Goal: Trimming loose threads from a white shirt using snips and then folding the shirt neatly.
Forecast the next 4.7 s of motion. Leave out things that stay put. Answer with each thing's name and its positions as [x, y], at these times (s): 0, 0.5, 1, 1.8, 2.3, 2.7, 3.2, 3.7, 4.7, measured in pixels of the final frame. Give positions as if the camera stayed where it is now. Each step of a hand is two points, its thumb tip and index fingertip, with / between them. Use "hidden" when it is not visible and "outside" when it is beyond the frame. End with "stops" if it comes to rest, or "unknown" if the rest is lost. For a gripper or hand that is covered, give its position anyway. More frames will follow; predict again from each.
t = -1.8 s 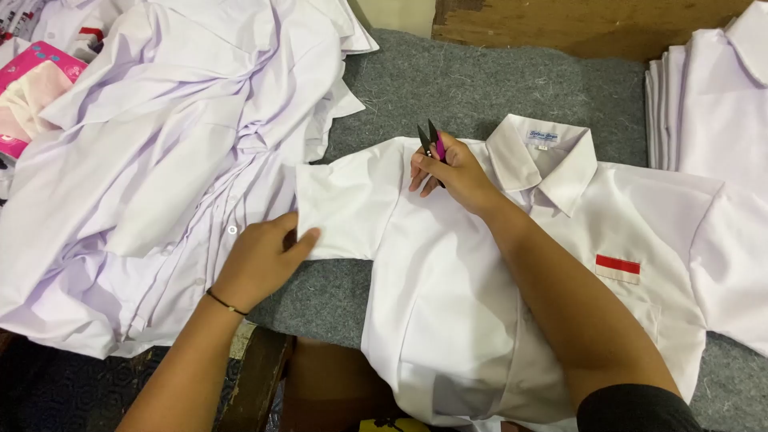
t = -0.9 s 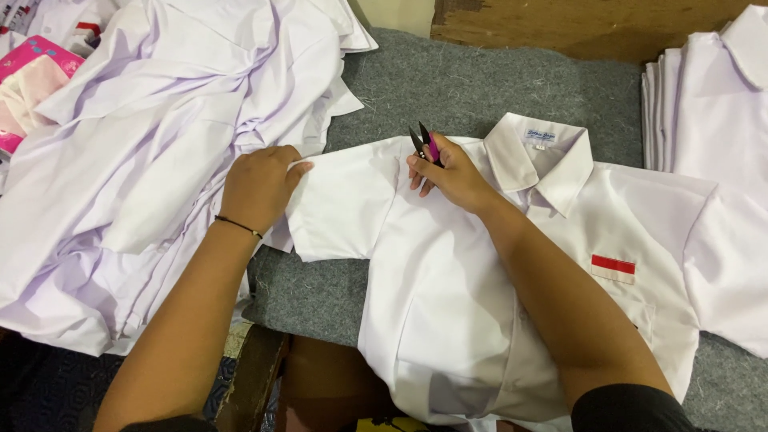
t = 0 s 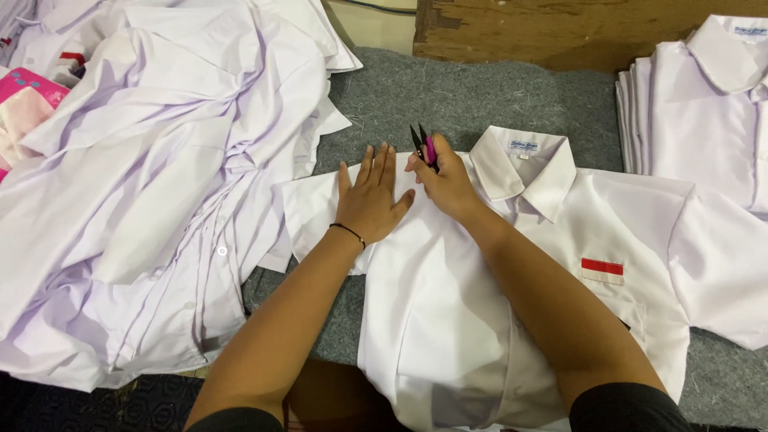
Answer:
black and pink thread snips: [426, 151] [402, 167] [398, 167] [414, 130] [415, 110] [391, 120] [401, 122] [401, 122] hidden
white short-sleeved shirt with pocket badge: [514, 306] [514, 306] [514, 306] [514, 306] [514, 306] [514, 306] [504, 309] [510, 295] [464, 257]
left hand: [415, 192]/[392, 153] [404, 276]/[390, 228] [350, 319]/[344, 274] [316, 290]/[326, 275] [317, 289]/[326, 276] [318, 289]/[328, 279] [343, 238]/[337, 240] [364, 153]/[353, 153] [350, 301]/[343, 280]
right hand: [410, 154]/[424, 162] [395, 172]/[407, 175] [396, 174]/[407, 174] [411, 146]/[415, 137] [414, 113]/[418, 110] [408, 120]/[411, 113] [611, 187]/[622, 169] [658, 178]/[655, 167] [634, 316]/[631, 325]

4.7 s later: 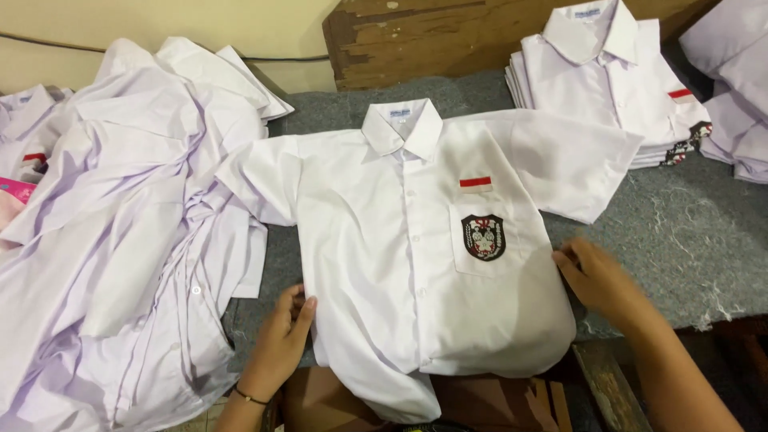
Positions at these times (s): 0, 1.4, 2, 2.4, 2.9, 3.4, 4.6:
white short-sleeved shirt with pocket badge: [414, 246] [426, 265] stops
left hand: [314, 300]/[309, 287] [322, 353]/[309, 359] [297, 358]/[291, 366] [314, 396]/[319, 383] [302, 414]/[293, 415] [300, 297]/[307, 279] [319, 309]/[298, 275]
right hand: [556, 255]/[560, 265] [560, 320]/[577, 338] [585, 311]/[611, 334] [567, 360]/[570, 375] [582, 355]/[592, 371] [553, 257]/[555, 251] [535, 262]/[551, 234]

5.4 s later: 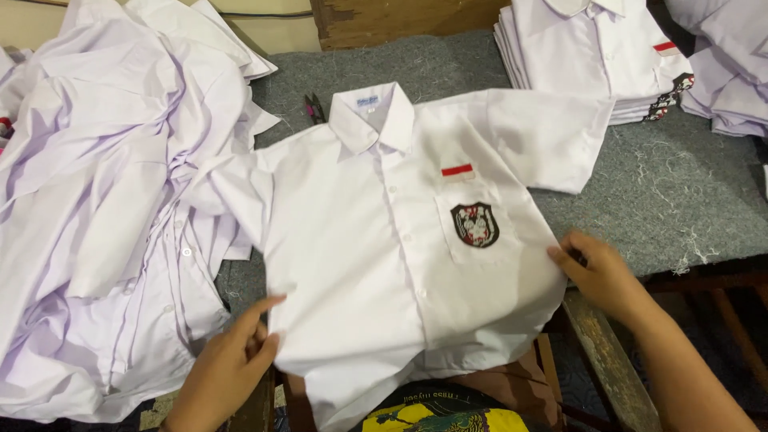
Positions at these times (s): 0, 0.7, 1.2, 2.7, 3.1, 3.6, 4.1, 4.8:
white short-sleeved shirt with pocket badge: [409, 250] [398, 274] [400, 272] stops
left hand: [279, 340]/[285, 298] [332, 285]/[331, 261] [338, 263]/[316, 226] [340, 189]/[317, 167] [342, 188]/[319, 167] [341, 187]/[320, 160] [342, 187]/[318, 164] [340, 192]/[326, 167]
right hand: [552, 252]/[561, 268] [571, 195]/[590, 222] [601, 180]/[620, 176] [425, 154]/[432, 127] [479, 160]/[485, 130] [558, 173]/[583, 150] [455, 197]/[463, 159] [588, 174]/[621, 144]

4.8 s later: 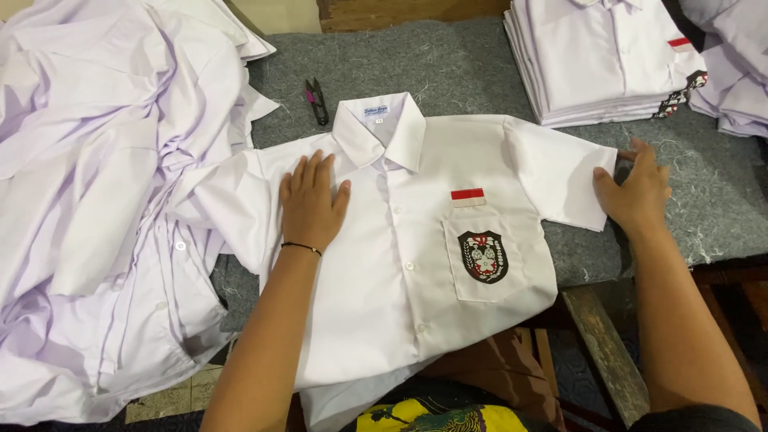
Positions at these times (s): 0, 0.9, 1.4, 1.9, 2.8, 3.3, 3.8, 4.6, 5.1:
white short-sleeved shirt with pocket badge: [407, 266] [442, 265] [472, 261] [473, 261] [473, 259] [468, 263] [464, 258] stops
left hand: [344, 184]/[330, 157] [418, 153]/[415, 149] [360, 182]/[365, 162] [244, 194]/[252, 192] [222, 215]/[232, 200] [226, 246]/[199, 218] [350, 230]/[319, 195] [331, 206]/[317, 173] [288, 163]/[270, 133]
right hand: [600, 171]/[634, 142] [703, 132]/[701, 146] [688, 158]/[713, 143] [503, 191]/[503, 171] [494, 191]/[497, 179] [493, 191]/[496, 176] [320, 195]/[299, 178] [330, 172]/[328, 141] [331, 173]/[329, 148]

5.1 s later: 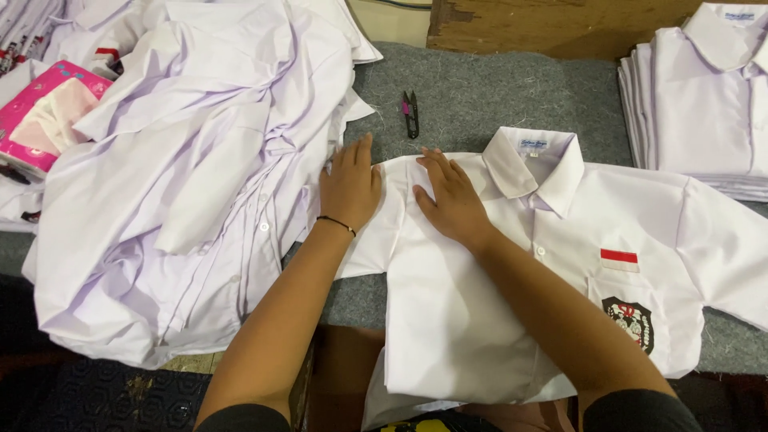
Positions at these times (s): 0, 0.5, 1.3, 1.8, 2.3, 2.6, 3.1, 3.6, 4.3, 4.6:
left hand: [376, 169]/[366, 137] [428, 179]/[434, 157] [433, 235]/[422, 200] [417, 187]/[414, 156] [397, 180]/[402, 154] [405, 232]/[404, 197] [418, 249]/[415, 215] [400, 186]/[401, 160] [379, 228]/[363, 195] [415, 208]/[403, 174]
right hand: [417, 188]/[419, 163] [438, 175]/[437, 147] [512, 180]/[507, 170] [612, 183]/[619, 161] [610, 182]/[620, 169] stops

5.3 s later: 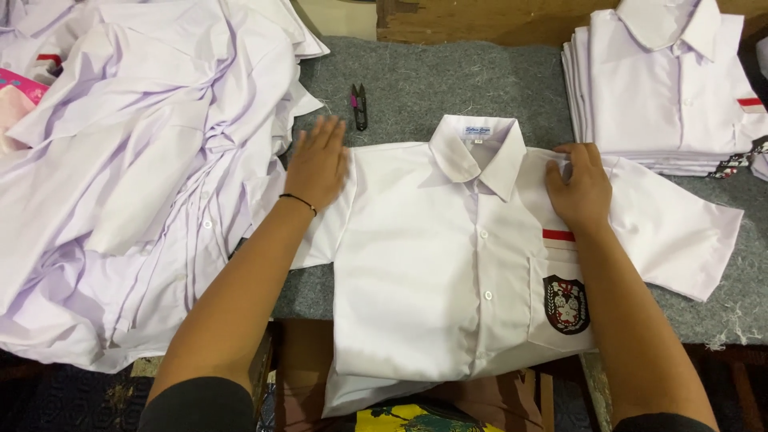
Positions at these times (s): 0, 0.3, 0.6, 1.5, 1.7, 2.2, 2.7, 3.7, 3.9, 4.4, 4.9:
white short-sleeved shirt with pocket badge: [485, 292] [485, 292] [471, 285] [433, 222] stops
left hand: [345, 151]/[343, 125] [366, 155]/[360, 140] [338, 128]/[329, 131] [398, 152]/[394, 125] [444, 207]/[443, 178] [323, 242]/[312, 208] [302, 268]/[296, 237] [317, 318]/[284, 278] [314, 325]/[288, 299] [413, 257]/[411, 223] [329, 268]/[311, 231]
right hand: [551, 166]/[559, 153] [561, 166]/[569, 160] [571, 152]/[584, 155] [495, 148]/[499, 129] [447, 202]/[452, 168] [528, 218]/[536, 189] [573, 250]/[580, 268] [577, 283]/[589, 284] [583, 285]/[593, 292] [423, 256]/[422, 225] [546, 265]/[560, 232]

